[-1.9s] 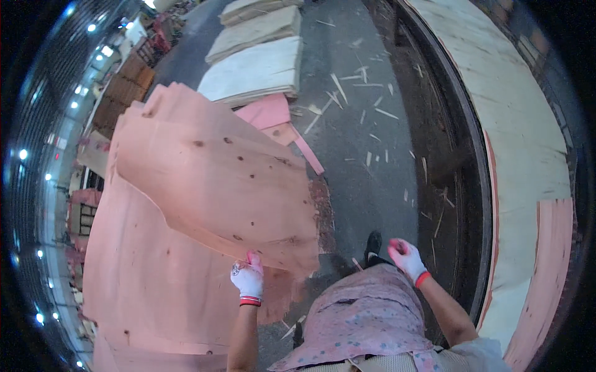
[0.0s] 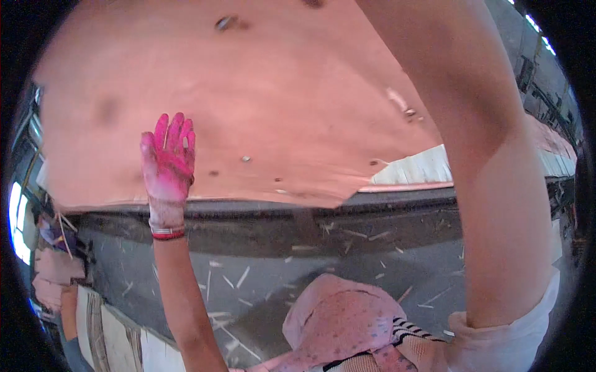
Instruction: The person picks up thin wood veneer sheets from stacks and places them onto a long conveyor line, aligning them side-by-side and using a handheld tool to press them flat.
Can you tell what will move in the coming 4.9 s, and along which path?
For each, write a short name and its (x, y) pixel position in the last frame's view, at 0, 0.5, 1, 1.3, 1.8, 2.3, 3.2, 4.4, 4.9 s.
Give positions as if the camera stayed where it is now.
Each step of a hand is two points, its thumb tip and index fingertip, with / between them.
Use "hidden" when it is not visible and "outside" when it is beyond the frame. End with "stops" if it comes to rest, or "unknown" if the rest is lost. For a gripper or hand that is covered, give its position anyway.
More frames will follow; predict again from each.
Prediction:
large pink veneer sheet with dark knots: (261, 112) (265, 71) (252, 105) (265, 145) (275, 145) (285, 143) (336, 94) (321, 106) (307, 108)
dark metal scraper tool: hidden hidden hidden hidden hidden hidden (362, 120) (360, 156) (367, 160)
left hand: (137, 140)/(166, 122) (224, 146)/(223, 139) (256, 141)/(236, 133) (239, 171)/(240, 169) (222, 201)/(229, 209) (216, 199)/(223, 210) (266, 133)/(271, 138) (274, 149)/(276, 152) (277, 149)/(277, 154)
right hand: (76, 73)/(83, 57) (173, 12)/(178, 5) (182, 41)/(184, 37) (217, 86)/(219, 85) (332, 203)/(342, 212) (346, 191)/(344, 198) (371, 111)/(376, 111) (375, 140)/(375, 145) (381, 140)/(379, 147)

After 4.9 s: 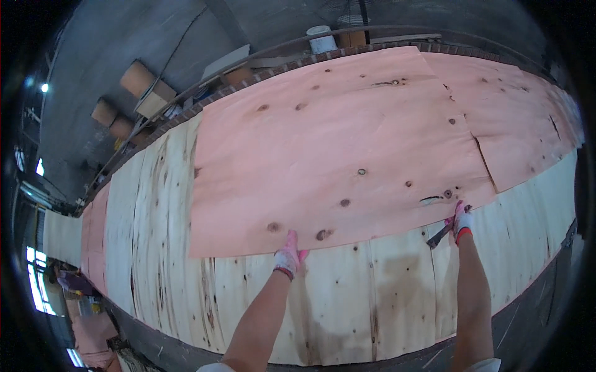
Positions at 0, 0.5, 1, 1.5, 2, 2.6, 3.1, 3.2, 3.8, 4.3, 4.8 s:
large pink veneer sheet with dark knots: (335, 153) (319, 142) stops
dark metal scraper tool: (441, 233) (444, 307) outside outside hidden hidden hidden hidden hidden hidden outside
left hand: (293, 238)/(294, 236) (301, 304)/(305, 304) (282, 370)/(291, 365) (273, 370)/outside outside unknown
right hand: (465, 200)/(461, 207) (442, 304)/(442, 308) outside outside unknown

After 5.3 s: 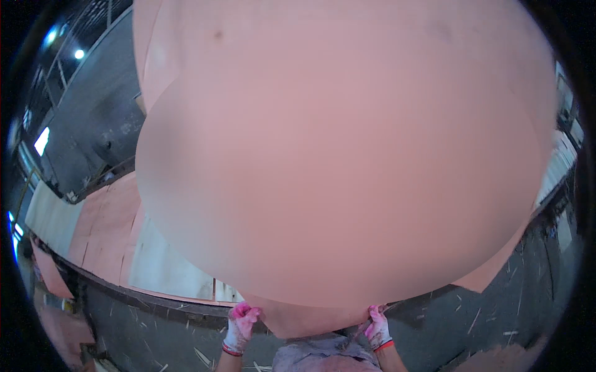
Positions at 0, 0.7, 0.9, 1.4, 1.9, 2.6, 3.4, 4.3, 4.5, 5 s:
large pink veneer sheet with faint knots: (335, 158) (229, 147) (233, 167) (235, 162) (253, 168) (252, 167) (265, 174) (379, 184) stops
dark metal scraper tool: (359, 331) (313, 220) (285, 220) (292, 218) (299, 216) (299, 229) (290, 278) hidden hidden hidden
left hand: (257, 312)/(255, 304) (231, 200)/(233, 199) (234, 210)/(237, 212) (197, 233)/(206, 231) (222, 223)/(226, 224) (220, 222)/(224, 225) (211, 216)/(221, 220) (304, 327)/(315, 310) (311, 330)/(315, 324) (377, 334)/(378, 330)
right hand: (373, 310)/(373, 303) (304, 203)/(309, 206) (291, 197)/(291, 203) (275, 182)/(279, 184) (312, 197)/(312, 199) (314, 210)/(314, 213) (291, 259)/(287, 265) outside outside outside

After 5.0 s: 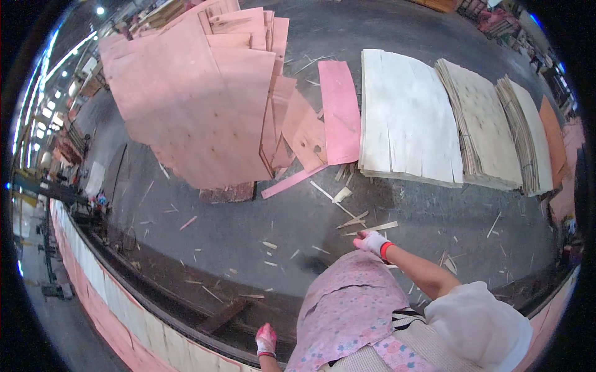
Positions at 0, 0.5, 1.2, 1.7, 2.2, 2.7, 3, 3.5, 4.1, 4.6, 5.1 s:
dark metal scraper tool: hidden hidden hidden hidden (338, 132) (353, 24) (329, 64) hidden hidden (293, 64) (272, 61)
bright pink veneer offcut: (339, 112) (339, 112) (339, 112) (341, 135) (339, 100) (340, 39) (338, 34) (319, 13) (304, 44) (302, 51) (302, 51)
long narrow pink veneer strip: hidden hidden hidden hidden hidden hidden hidden hidden (315, 55) (294, 49) outside
left hand: (269, 323)/(268, 324) (252, 211)/(248, 206) (265, 191)/(266, 194) (256, 192)/(252, 194) (262, 180)/(258, 181) (278, 121)/(277, 125) (302, 77)/(315, 85) outside/(316, 1) (254, 100)/(257, 97) (246, 165)/(247, 162) (253, 67)/(253, 59)
right hand: (356, 242)/(359, 237) (343, 190)/(347, 188) (335, 163)/(337, 167) (327, 173)/(332, 177) (335, 131)/(337, 132) (343, 21)/(344, 20) (320, 61)/(325, 59) (347, 94)/(347, 91) (329, 48)/(320, 50) (285, 62)/(286, 64) (260, 67)/(259, 64)

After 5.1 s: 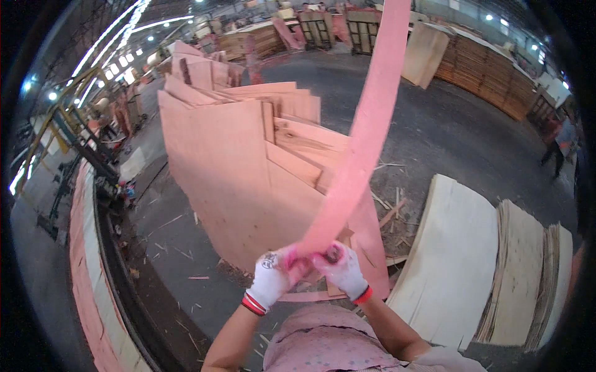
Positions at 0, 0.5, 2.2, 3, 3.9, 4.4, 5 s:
dark metal scraper tool: (332, 255) (338, 221) hidden hidden (138, 262) (101, 271) (93, 257)
long narrow pink veneer strip: (368, 135) (382, 117) outside outside (131, 280) (101, 273) (92, 281)
narrow pink veneer strip: hidden hidden (467, 253) (348, 238) hidden hidden hidden
left hand: (305, 265)/(310, 249) (320, 236)/(320, 224) (130, 348)/(126, 348) (132, 366)/(133, 368) (136, 315)/(139, 319) (124, 304)/(125, 305) (93, 282)/(95, 282)
right hand: (314, 260)/(316, 249) (323, 221)/(336, 215) (479, 281)/(481, 284) (389, 218)/(399, 217) (129, 256)/(135, 257) (96, 272)/(97, 273) (91, 260)/(92, 255)

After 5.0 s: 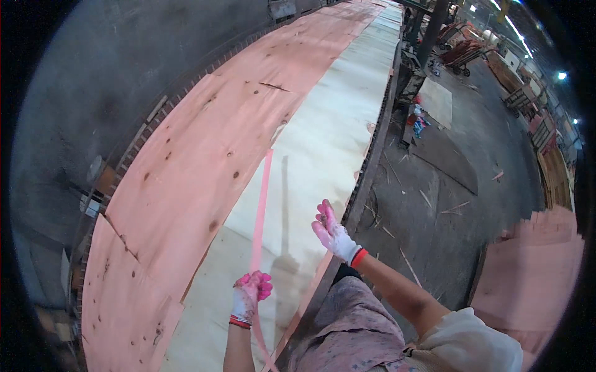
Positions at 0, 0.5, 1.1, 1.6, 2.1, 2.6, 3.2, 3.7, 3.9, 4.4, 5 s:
dark metal scraper tool: (325, 223) (323, 194) (295, 176) (273, 146) (278, 146) (303, 153) (278, 141) (306, 123) (282, 136) (296, 127) (300, 130)
long narrow pink veneer strip: (257, 251) (263, 190) (267, 194) (259, 197) (255, 199) (262, 204) (269, 210) (266, 207) stops
short pink veneer sliver: hidden hidden hidden (273, 134) (275, 153) (265, 143) (261, 144) (275, 142) (273, 143) (274, 145) (282, 133)
left hand: (259, 275)/(265, 275) (260, 211)/(265, 213) (265, 211)/(270, 216) (257, 212)/(265, 215) (255, 213)/(265, 219) (259, 216)/(266, 219) (268, 224)/(273, 228) stops
right hand: (315, 229)/(327, 206) (305, 175)/(301, 182) (275, 160)/(275, 167) (273, 153)/(272, 145) (283, 149)/(279, 140) (292, 132)/(288, 140) (281, 142)/(278, 139) (288, 137)/(286, 135) (288, 137)/(285, 136) (279, 142)/(276, 143) (284, 146)/(279, 145)

